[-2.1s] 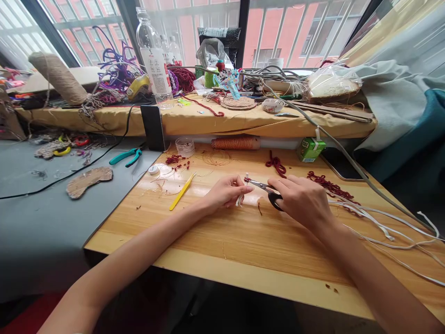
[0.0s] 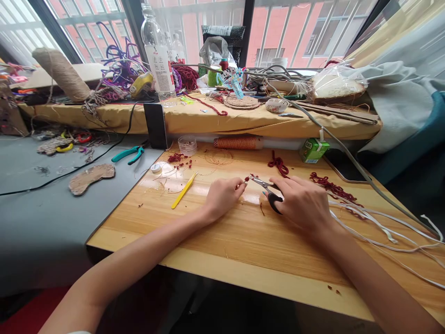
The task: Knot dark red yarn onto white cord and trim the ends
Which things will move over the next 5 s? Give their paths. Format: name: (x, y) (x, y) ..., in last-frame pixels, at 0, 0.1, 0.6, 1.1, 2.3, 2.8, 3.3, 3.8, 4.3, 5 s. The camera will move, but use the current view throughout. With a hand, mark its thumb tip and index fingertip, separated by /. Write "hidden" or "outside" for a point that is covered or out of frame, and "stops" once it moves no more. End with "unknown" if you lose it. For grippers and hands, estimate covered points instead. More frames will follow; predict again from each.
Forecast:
black-handled scissors: (268, 187) (268, 188) (268, 189) (267, 190) (260, 188) stops
left hand: (245, 184)/(244, 192) (243, 183)/(241, 189) (235, 179)/(240, 179) (240, 182)/(241, 184) (238, 177)/(236, 180) stops
right hand: (274, 190)/(272, 180) (273, 191)/(271, 180) (271, 192)/(269, 179) (273, 192)/(271, 186) (264, 195)/(261, 180) (266, 193)/(261, 183) (266, 193)/(263, 180) (264, 194)/(262, 179) (264, 194)/(261, 186) (262, 196)/(259, 186)

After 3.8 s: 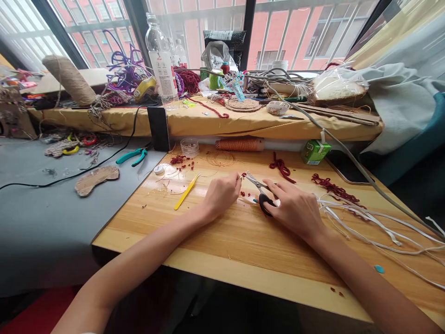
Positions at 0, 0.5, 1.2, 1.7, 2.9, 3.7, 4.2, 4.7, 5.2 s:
left hand: (239, 180)/(237, 183) (239, 181)/(238, 184) (238, 181)/(236, 183) (238, 181)/(234, 184) (243, 181)/(244, 190) (244, 180)/(245, 189) (241, 181)/(240, 186) (241, 183)/(238, 188) (241, 176)/(244, 184)
right hand: (265, 196)/(263, 180) (266, 196)/(263, 187) (263, 198)/(261, 188) (265, 197)/(260, 188) (266, 195)/(264, 184) (266, 196)/(263, 184) (267, 196)/(263, 187) (264, 198)/(262, 191) (268, 193)/(265, 181)

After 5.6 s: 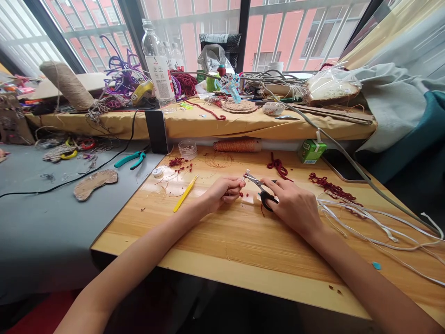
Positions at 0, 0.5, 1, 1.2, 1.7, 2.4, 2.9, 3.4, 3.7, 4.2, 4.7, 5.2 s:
left hand: (242, 184)/(240, 188) (242, 187)/(238, 188) (240, 185)/(237, 187) (241, 184)/(238, 187) (240, 183)/(238, 187) (239, 180)/(241, 192) (238, 180)/(240, 191) (239, 183)/(241, 193) (240, 184)/(240, 191) (238, 182)/(238, 187) (232, 174)/(234, 182) (239, 177)/(238, 182)
right hand: (267, 193)/(262, 180) (267, 195)/(263, 185) (265, 194)/(262, 182) (264, 195)/(261, 182) (267, 194)/(262, 183) (265, 198)/(261, 188) (262, 196)/(260, 186) (265, 196)/(260, 188) (262, 196)/(260, 190) (266, 194)/(263, 186) (264, 195)/(264, 181) (267, 194)/(264, 179)

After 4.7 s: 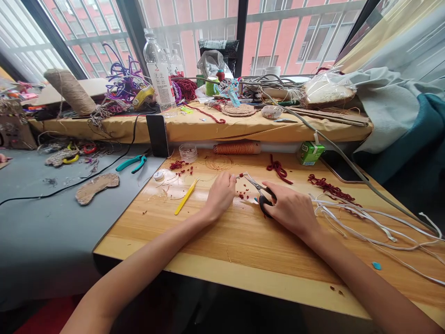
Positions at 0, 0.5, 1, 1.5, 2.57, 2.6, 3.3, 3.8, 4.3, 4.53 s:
black-handled scissors: (261, 192) (262, 192) (266, 190) (264, 193) (266, 192) (266, 193) (265, 192) (268, 194) (273, 194) (277, 188)
white cord with dark red yarn knot: (240, 176) (243, 176) (244, 177) (247, 179) (245, 177) (245, 177) (244, 176) (248, 180) (248, 179) (245, 174)
left hand: (233, 176)/(234, 184) (239, 179)/(238, 184) (241, 180)/(239, 184) (242, 183)/(242, 188) (236, 182)/(238, 186) (236, 182)/(238, 186) (239, 179)/(240, 184) (246, 181)/(239, 190) (243, 180)/(240, 188) (247, 178)/(240, 185)

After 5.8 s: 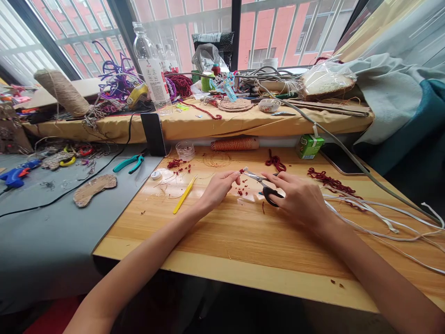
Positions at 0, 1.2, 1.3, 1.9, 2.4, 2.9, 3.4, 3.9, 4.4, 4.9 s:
black-handled scissors: (266, 187) (258, 189) (259, 189) (258, 189) (261, 188) (261, 190) (263, 191) (286, 170) (302, 166) (282, 172)
white cord with dark red yarn knot: (241, 172) (240, 174) (240, 175) (241, 176) (240, 175) (243, 176) (242, 174) (263, 181) (280, 180) (266, 191)
left hand: (240, 172)/(238, 185) (238, 175)/(238, 189) (238, 176)/(238, 189) (238, 179)/(240, 187) (232, 184)/(236, 182) (234, 181)/(236, 181) (235, 176)/(234, 177) (260, 192)/(267, 192) (274, 215)/(277, 196) (164, 128)/(140, 118)
right hand: (269, 189)/(263, 173) (262, 194)/(256, 180) (263, 194)/(256, 182) (262, 195)/(255, 182) (262, 194)/(255, 186) (260, 196)/(253, 190) (258, 192)/(254, 189) (267, 180)/(275, 167) (285, 168)/(295, 159) (270, 176)/(276, 168)

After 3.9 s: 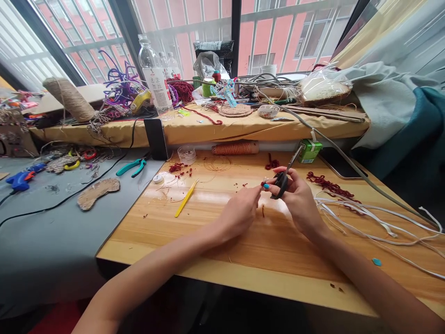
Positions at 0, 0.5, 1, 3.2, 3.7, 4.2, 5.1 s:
black-handled scissors: (284, 175) (300, 171) (281, 176) (278, 177) stops
white cord with dark red yarn knot: (263, 186) (279, 184) (265, 195) (265, 197) stops
left hand: (260, 196)/(266, 197) (273, 219)/(277, 200) (167, 133)/(144, 124) (154, 142)/(161, 142) (125, 101)/(144, 96) unknown
right hand: (266, 185)/(274, 172) (283, 173)/(293, 164) (269, 181)/(276, 173) (268, 183)/(271, 174) stops

